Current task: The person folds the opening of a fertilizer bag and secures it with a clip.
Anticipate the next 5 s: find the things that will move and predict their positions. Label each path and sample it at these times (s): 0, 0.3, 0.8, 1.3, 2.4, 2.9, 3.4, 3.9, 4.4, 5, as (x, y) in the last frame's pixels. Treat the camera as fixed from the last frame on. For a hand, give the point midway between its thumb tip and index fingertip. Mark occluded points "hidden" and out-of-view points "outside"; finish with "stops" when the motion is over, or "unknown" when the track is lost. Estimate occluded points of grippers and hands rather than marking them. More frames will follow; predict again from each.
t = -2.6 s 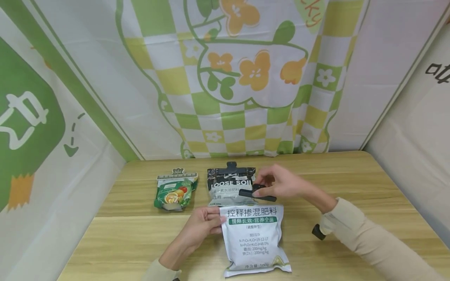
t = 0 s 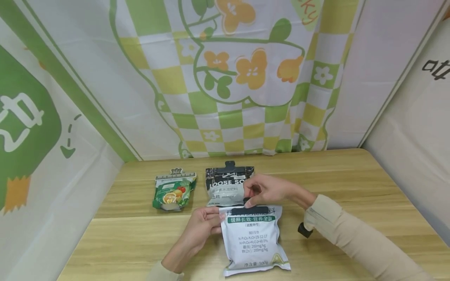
black bag clip: (250, 209) (249, 209) (248, 208) (249, 208) (248, 208) (248, 208) (247, 208) (249, 205) (255, 198) (262, 190)
white fertilizer bag: (253, 240) (253, 240) (253, 240) (252, 240) (251, 240) (251, 240) (250, 240) (253, 236) (260, 230) (268, 221)
left hand: (219, 212) (218, 212) (217, 212) (217, 212) (217, 213) (217, 213) (218, 213) (220, 210) (224, 204) (232, 198)
right hand: (242, 203) (240, 203) (247, 198) (260, 206) (266, 245) (264, 244) (263, 243) (264, 238) (271, 233) (279, 226)

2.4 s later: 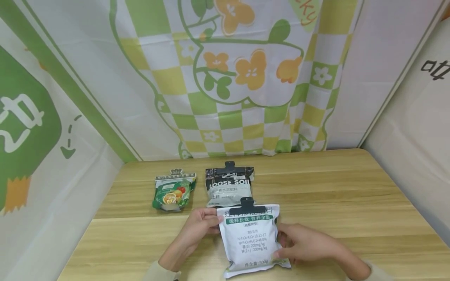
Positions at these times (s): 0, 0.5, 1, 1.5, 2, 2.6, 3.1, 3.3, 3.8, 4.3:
black bag clip: (247, 208) (248, 208) (247, 208) (249, 205) (254, 198) (262, 191) (273, 181) (276, 178) (284, 170) (287, 161)
white fertilizer bag: (250, 240) (250, 240) (250, 240) (253, 236) (259, 230) (268, 221) (279, 212) (283, 208) (289, 198) (291, 185)
left hand: (217, 213) (217, 214) (218, 214) (220, 210) (224, 204) (232, 198) (241, 189) (244, 186) (252, 176) (257, 167)
right hand: (266, 245) (263, 244) (262, 243) (264, 238) (271, 233) (279, 226) (290, 215) (294, 210) (302, 199) (304, 189)

